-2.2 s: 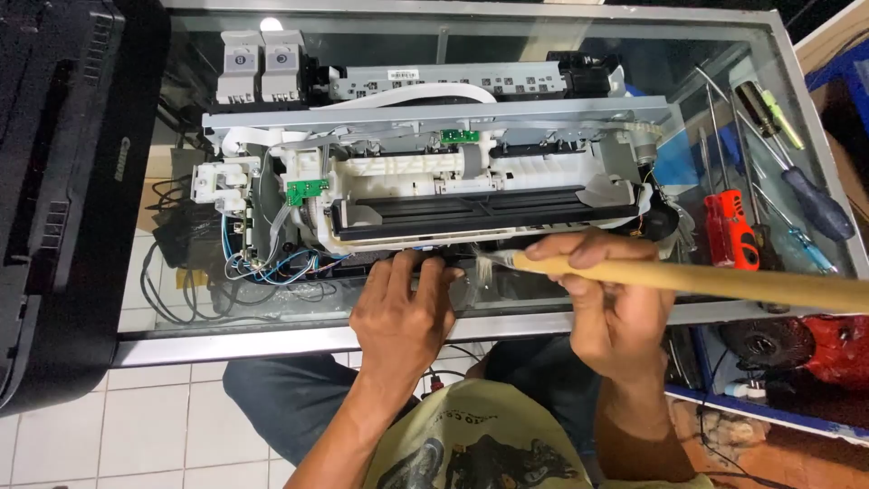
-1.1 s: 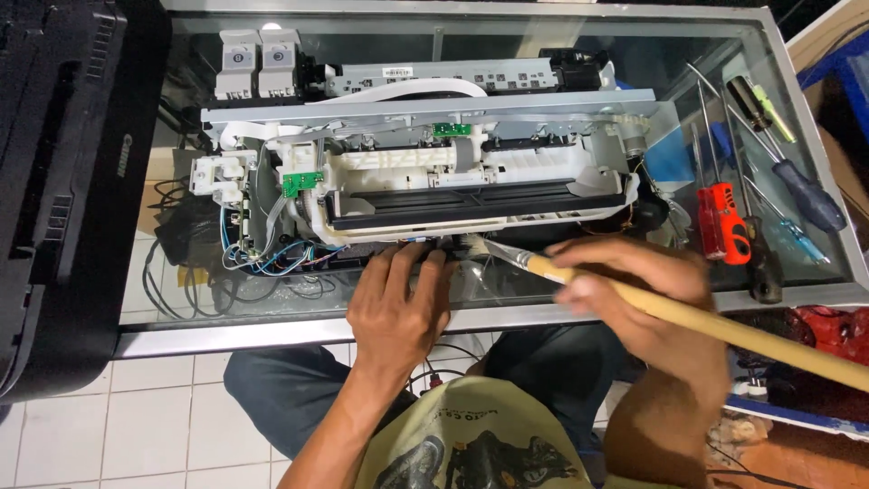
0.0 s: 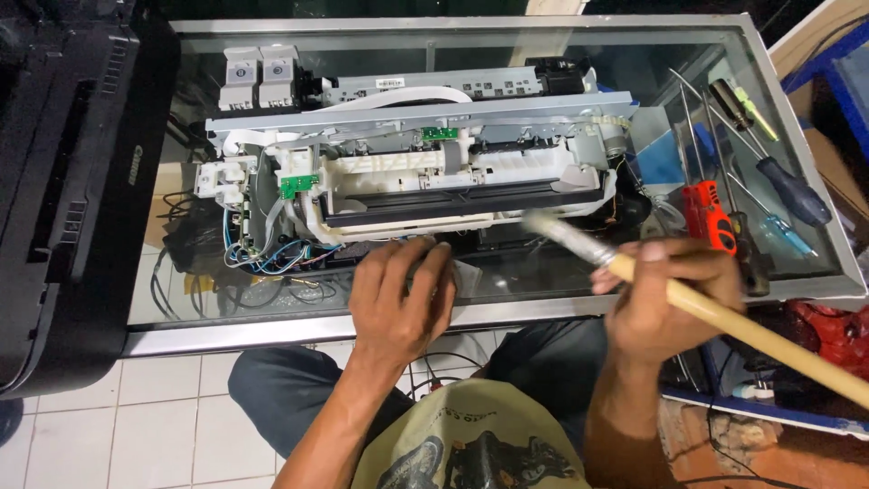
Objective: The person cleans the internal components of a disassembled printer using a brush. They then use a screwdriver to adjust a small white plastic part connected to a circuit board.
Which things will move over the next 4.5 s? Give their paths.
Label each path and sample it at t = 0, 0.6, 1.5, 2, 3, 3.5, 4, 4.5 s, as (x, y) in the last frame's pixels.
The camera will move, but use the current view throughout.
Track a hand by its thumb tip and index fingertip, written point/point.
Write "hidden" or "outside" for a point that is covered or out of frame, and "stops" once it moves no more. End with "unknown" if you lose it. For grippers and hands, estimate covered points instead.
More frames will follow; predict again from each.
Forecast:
long wooden-handled brush: (706, 310) (713, 301) (565, 312) (799, 278) (713, 156) (712, 175) (758, 171) (611, 155)
left hand: (449, 264)/(443, 246) (489, 253)/(436, 197) (423, 258)/(351, 234) (401, 264)/(313, 237) (485, 251)/(459, 213) (478, 236)/(463, 216) (474, 245)/(462, 218) (463, 253)/(465, 224)
right hand: (648, 247)/(656, 267) (686, 259)/(668, 266) (406, 265)/(414, 266) (848, 282)/(799, 272) (616, 181)/(624, 153) (590, 172)/(596, 154) (610, 153)/(614, 136) (459, 183)/(459, 154)

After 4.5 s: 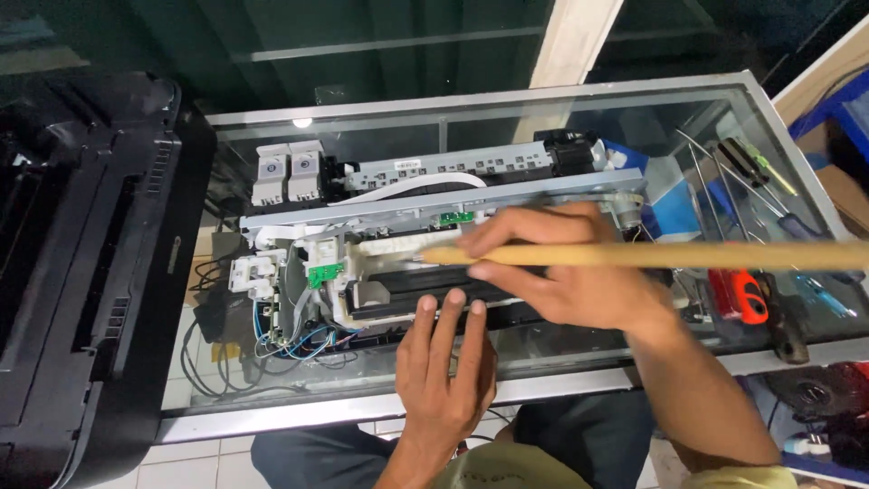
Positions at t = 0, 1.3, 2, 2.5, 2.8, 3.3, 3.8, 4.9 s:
long wooden-handled brush: (618, 254) (748, 196) (741, 154) (719, 158) (713, 163) (704, 172) (686, 183) (671, 183)
left hand: (479, 336)/(479, 309) (450, 352)/(455, 327) (464, 318)/(414, 244) (466, 313)/(395, 267) (463, 315)/(397, 271) (447, 322)/(415, 275) (359, 246)/(335, 167) (457, 312)/(427, 253)
right hand: (471, 279)/(469, 252) (800, 321)/(833, 172) (729, 110)/(723, 130) (711, 116)/(706, 136) (691, 123)/(690, 143) (678, 135)/(683, 153) (651, 150)/(663, 157) (637, 146)/(655, 160)

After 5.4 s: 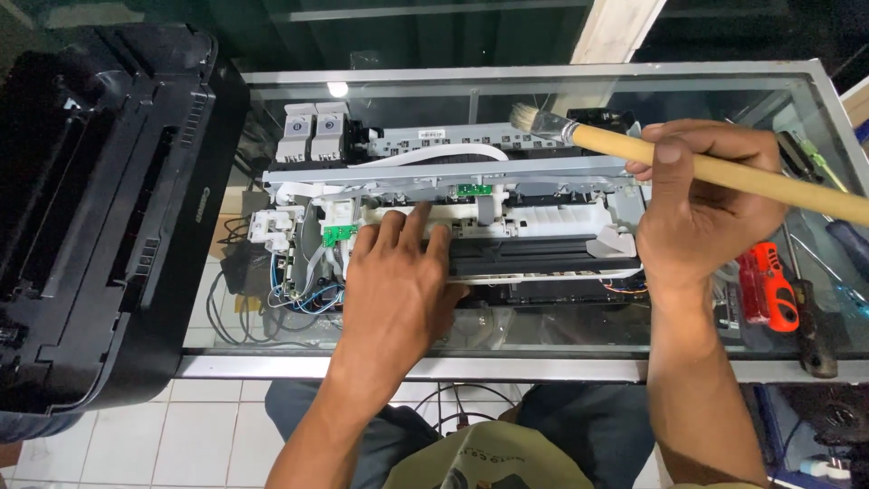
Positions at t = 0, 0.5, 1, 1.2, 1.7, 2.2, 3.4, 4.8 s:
long wooden-handled brush: (703, 168) (729, 156) (798, 268) (729, 247) (683, 246) (696, 229) (687, 220) (687, 220)
disassembled printer mechanism: (455, 208) (455, 211) (464, 213) (466, 213) (467, 215) (473, 214) (448, 220) (397, 184)
left hand: (460, 291)/(440, 225) (461, 282)/(450, 250) (476, 280)/(440, 260) (471, 270)/(432, 264) (469, 275)/(426, 267) (492, 324)/(408, 290) (421, 344)/(347, 274) (352, 223)/(301, 179)
right hand: (671, 129)/(686, 144) (703, 120)/(712, 124) (750, 226)/(756, 216) (720, 247)/(707, 211) (714, 265)/(668, 223) (676, 267)/(686, 230) (616, 380)/(623, 335) (589, 183)/(586, 191)

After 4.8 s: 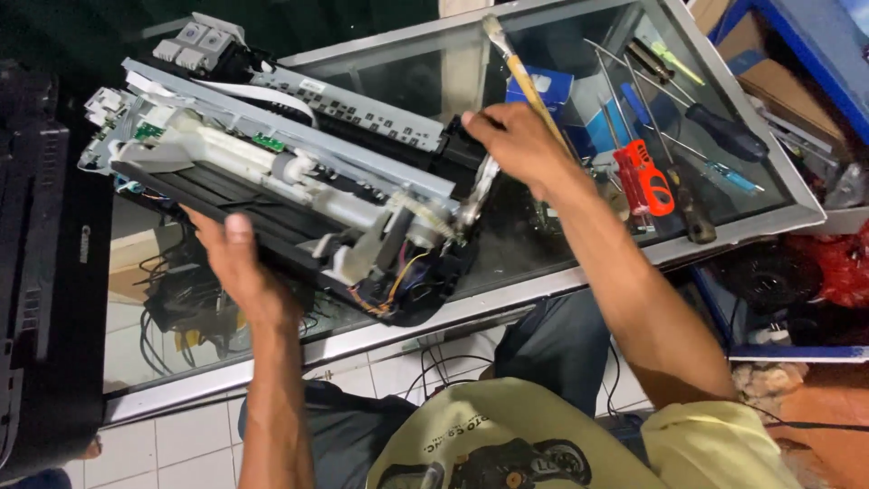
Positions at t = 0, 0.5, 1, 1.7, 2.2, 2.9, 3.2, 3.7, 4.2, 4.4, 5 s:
disassembled printer mechanism: (285, 163) (312, 179) (312, 205) (317, 222) (320, 227) (368, 185) (365, 180) (365, 183) (340, 162) (340, 161) (345, 182)
left hand: (231, 202)/(172, 175) (214, 238)/(219, 190) (180, 269)/(209, 245) (175, 278)/(195, 268) (192, 266)/(220, 251) (276, 253)/(238, 190) (154, 167)/(115, 153) (133, 107)/(188, 88) (65, 168)/(114, 150) (76, 193)/(114, 176) (158, 348)/(154, 305)
right hand: (471, 118)/(476, 129) (475, 210)/(492, 189) (474, 289)/(483, 248) (482, 367)/(477, 323) (483, 401)/(486, 315) (547, 272)/(546, 207) (558, 265)/(573, 213) (507, 335)/(545, 266) (541, 172)/(532, 153) (538, 121)/(537, 126) (528, 28)/(504, 80)

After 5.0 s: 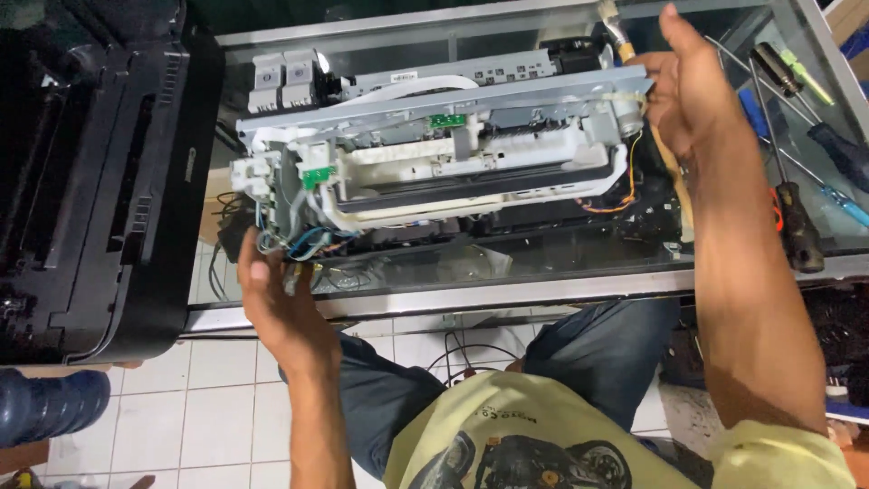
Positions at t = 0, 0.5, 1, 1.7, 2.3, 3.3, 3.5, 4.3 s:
disassembled printer mechanism: (441, 147) (458, 157) (440, 153) (438, 165) (438, 138) (463, 138) (468, 135) (470, 125)
left hand: (260, 271)/(253, 232) (311, 357)/(274, 297) (157, 104)/(235, 98) (191, 154)/(241, 127) (234, 231)/(252, 179) (355, 273)/(338, 229) (366, 272)/(337, 227) (395, 260)/(355, 220)
right hand: (669, 14)/(620, 68) outside/(610, 25) (559, 261)/(559, 217) (548, 231)/(567, 182) (561, 128)/(571, 112) (579, 74)/(550, 68) (581, 70)/(570, 63) (559, 53)/(543, 45)

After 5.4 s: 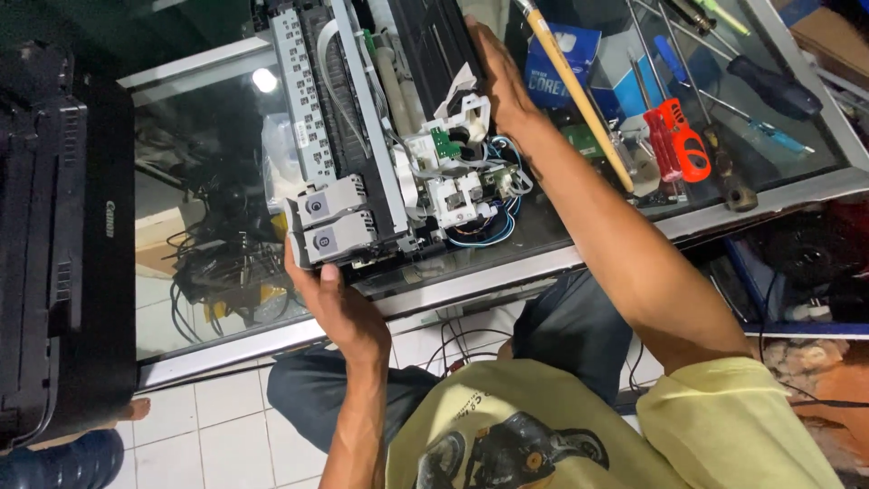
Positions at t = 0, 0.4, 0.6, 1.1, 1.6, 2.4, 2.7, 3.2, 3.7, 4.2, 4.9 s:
small silver screw: hidden hidden hidden hidden hidden (476, 262) (481, 264) (484, 259) (451, 254) hidden hidden
left hand: (329, 269)/(289, 230) (345, 277)/(297, 231) (343, 290)/(346, 268) (326, 276)/(273, 245) (323, 271)/(274, 245) (462, 303)/(425, 241) (475, 298)/(425, 229) (493, 296)/(424, 228) (473, 287)/(428, 228) (473, 276)/(472, 298) (473, 279)/(460, 293)
right hand: (476, 26)/(466, 13) (464, 68)/(465, 23) (482, 29)/(472, 11) (631, 70)/(626, 61) (668, 152)/(667, 142) (482, 271)/(480, 267) (493, 269)/(491, 267) (500, 259)/(494, 258) (461, 261)/(468, 260) (445, 223)/(435, 241) (417, 211)/(435, 216)

